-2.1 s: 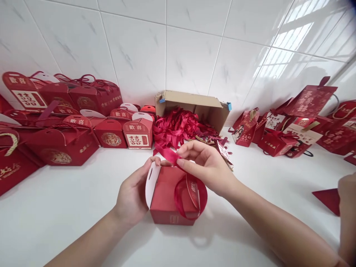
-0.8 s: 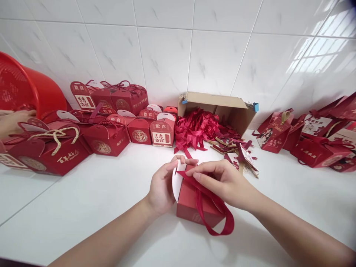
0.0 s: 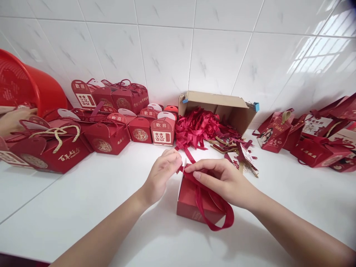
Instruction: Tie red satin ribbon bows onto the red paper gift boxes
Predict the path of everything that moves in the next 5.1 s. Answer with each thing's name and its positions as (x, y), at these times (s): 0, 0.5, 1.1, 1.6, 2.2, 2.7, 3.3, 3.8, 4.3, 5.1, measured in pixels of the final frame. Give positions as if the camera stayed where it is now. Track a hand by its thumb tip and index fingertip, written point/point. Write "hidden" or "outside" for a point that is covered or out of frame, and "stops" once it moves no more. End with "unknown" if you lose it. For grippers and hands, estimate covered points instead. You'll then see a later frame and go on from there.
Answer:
small red paper gift box: (196, 199) (201, 196) (200, 195) (201, 194) (202, 194) (201, 192) stops
red satin ribbon: (200, 197) (185, 170) (193, 172) (201, 175) (203, 177) (202, 180) (201, 179) (200, 179) (202, 175) (202, 171)
left hand: (180, 156)/(176, 174) (142, 132)/(143, 136) (178, 158)/(175, 163) (189, 169)/(175, 173) (190, 166)/(180, 177) (193, 175)/(175, 178) (186, 175)/(170, 175) (186, 177)/(170, 176) (176, 166)/(173, 166) (167, 165)/(176, 145)
right hand: (194, 175)/(182, 173) (216, 150)/(209, 149) (220, 184)/(226, 180) (225, 190)/(222, 175) (230, 178)/(236, 193) (224, 182)/(231, 193) (225, 185)/(227, 194) (223, 187)/(223, 195) (228, 170)/(224, 174) (235, 171)/(228, 156)

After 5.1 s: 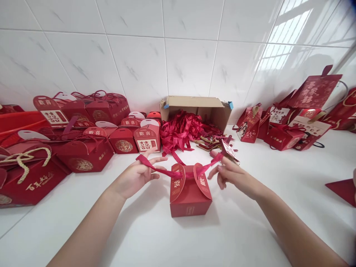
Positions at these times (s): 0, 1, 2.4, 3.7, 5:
small red paper gift box: (190, 191) (194, 198) (187, 181) (192, 189) (194, 187)
red satin ribbon: (188, 174) (195, 165) (189, 154) (190, 164) (192, 162)
left hand: (154, 174)/(162, 152) (153, 82)/(154, 117) (171, 95)/(166, 104) (173, 98)/(171, 94) (181, 98)/(178, 93)
right hand: (217, 168)/(211, 155) (232, 116)/(219, 117) (244, 91)/(245, 90) (259, 89)/(259, 85) (248, 90)/(244, 96)

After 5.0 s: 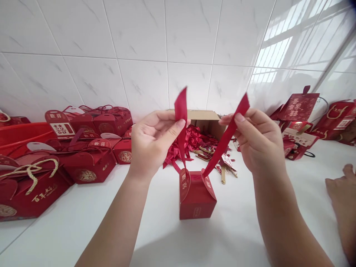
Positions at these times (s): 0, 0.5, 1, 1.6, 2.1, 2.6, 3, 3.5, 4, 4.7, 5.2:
red satin ribbon: (196, 172) (198, 154) (197, 152) (193, 152) (199, 161) (196, 183) (194, 181) (195, 182) (194, 183) (196, 185) (212, 182)
left hand: (187, 122)/(184, 118) (204, 143)/(190, 132) (202, 143)/(193, 129) (195, 129)/(192, 132) (160, 147)/(160, 143) (165, 180)/(165, 179) (190, 183)/(185, 175) (192, 183)/(181, 184) (190, 185)/(176, 193) (188, 188)/(176, 174) (200, 181)/(202, 187)
right hand: (236, 116)/(234, 120) (209, 142)/(201, 135) (208, 141)/(198, 140) (211, 145)/(193, 148) (248, 155)/(239, 153) (232, 174)/(229, 165) (200, 197)/(195, 176) (205, 182)/(207, 171) (206, 181)/(219, 192) (214, 178)/(217, 192) (217, 177)/(219, 189)

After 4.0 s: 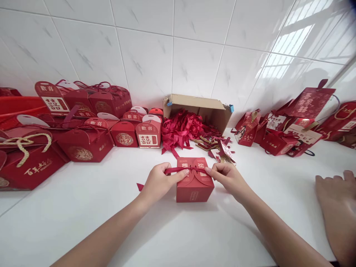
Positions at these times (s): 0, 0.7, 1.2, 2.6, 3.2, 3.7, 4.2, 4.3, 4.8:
small red paper gift box: (194, 180) (193, 182) (198, 185) (200, 198) (199, 193) (199, 193) (199, 193) (199, 194) (202, 195)
red satin ribbon: (192, 169) (194, 171) (211, 169) (205, 172) (201, 175) (202, 173) (198, 175) (199, 173) (208, 169)
left hand: (188, 170)/(173, 178) (186, 173)/(174, 159) (199, 167)/(200, 173) (197, 171)/(197, 158) (194, 177)/(178, 184) (189, 168)/(171, 174) (188, 163)/(176, 163) (192, 166)/(183, 158) (227, 144)/(213, 128)
right hand: (205, 168)/(217, 180) (214, 165)/(215, 179) (217, 164)/(218, 176) (203, 172)/(203, 178) (202, 176)/(200, 176) (207, 171)/(202, 175) (206, 174)/(205, 179) (206, 173)/(204, 177) (204, 176)/(203, 185)

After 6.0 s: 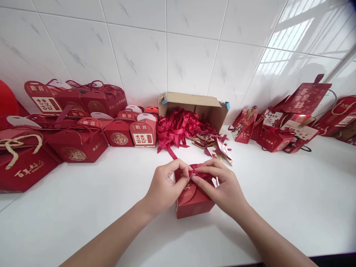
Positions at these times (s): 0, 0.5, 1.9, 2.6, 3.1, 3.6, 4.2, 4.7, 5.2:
small red paper gift box: (194, 194) (195, 196) (188, 201) (187, 201) (185, 201) (184, 205) stops
red satin ribbon: (194, 171) (194, 171) (197, 191) (197, 194) (197, 193) (197, 199) (196, 198) (194, 197) (193, 196)
left hand: (187, 175)/(185, 180) (190, 170)/(184, 172) (190, 182)/(192, 184) (183, 179)/(181, 182) (179, 186)/(182, 185) (178, 197)/(179, 196) (187, 176)/(173, 189) (188, 176)/(173, 185) (193, 183)/(186, 186)
right hand: (194, 177)/(191, 173) (194, 174)/(192, 184) (203, 181)/(192, 168) (202, 185)/(189, 194) (201, 190)/(187, 202) (197, 199)/(189, 211) (198, 198)/(186, 212) (203, 185)/(192, 184) (200, 183)/(192, 185)

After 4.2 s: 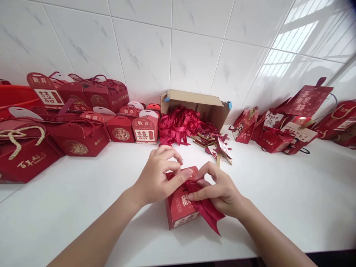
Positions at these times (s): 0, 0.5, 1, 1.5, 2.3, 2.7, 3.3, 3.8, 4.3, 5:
small red paper gift box: (185, 200) (186, 200) (186, 201) (188, 200) (189, 199) (189, 200) (190, 206) stops
left hand: (189, 171)/(175, 183) (190, 171)/(176, 179) (195, 178)/(188, 181) (193, 179)/(180, 181) (195, 183)/(188, 181) (196, 186)/(191, 183) (197, 192)/(193, 187) (197, 195)/(193, 190) (195, 193)/(192, 188) (198, 193)/(194, 188)
right hand: (199, 193)/(188, 205) (204, 180)/(194, 178) (202, 179)/(194, 180) (202, 172)/(199, 174) (203, 174)/(200, 168) (202, 173)/(203, 183) (205, 193)/(208, 189) (201, 206)/(205, 197) (199, 197)/(206, 205) (199, 197)/(211, 200)

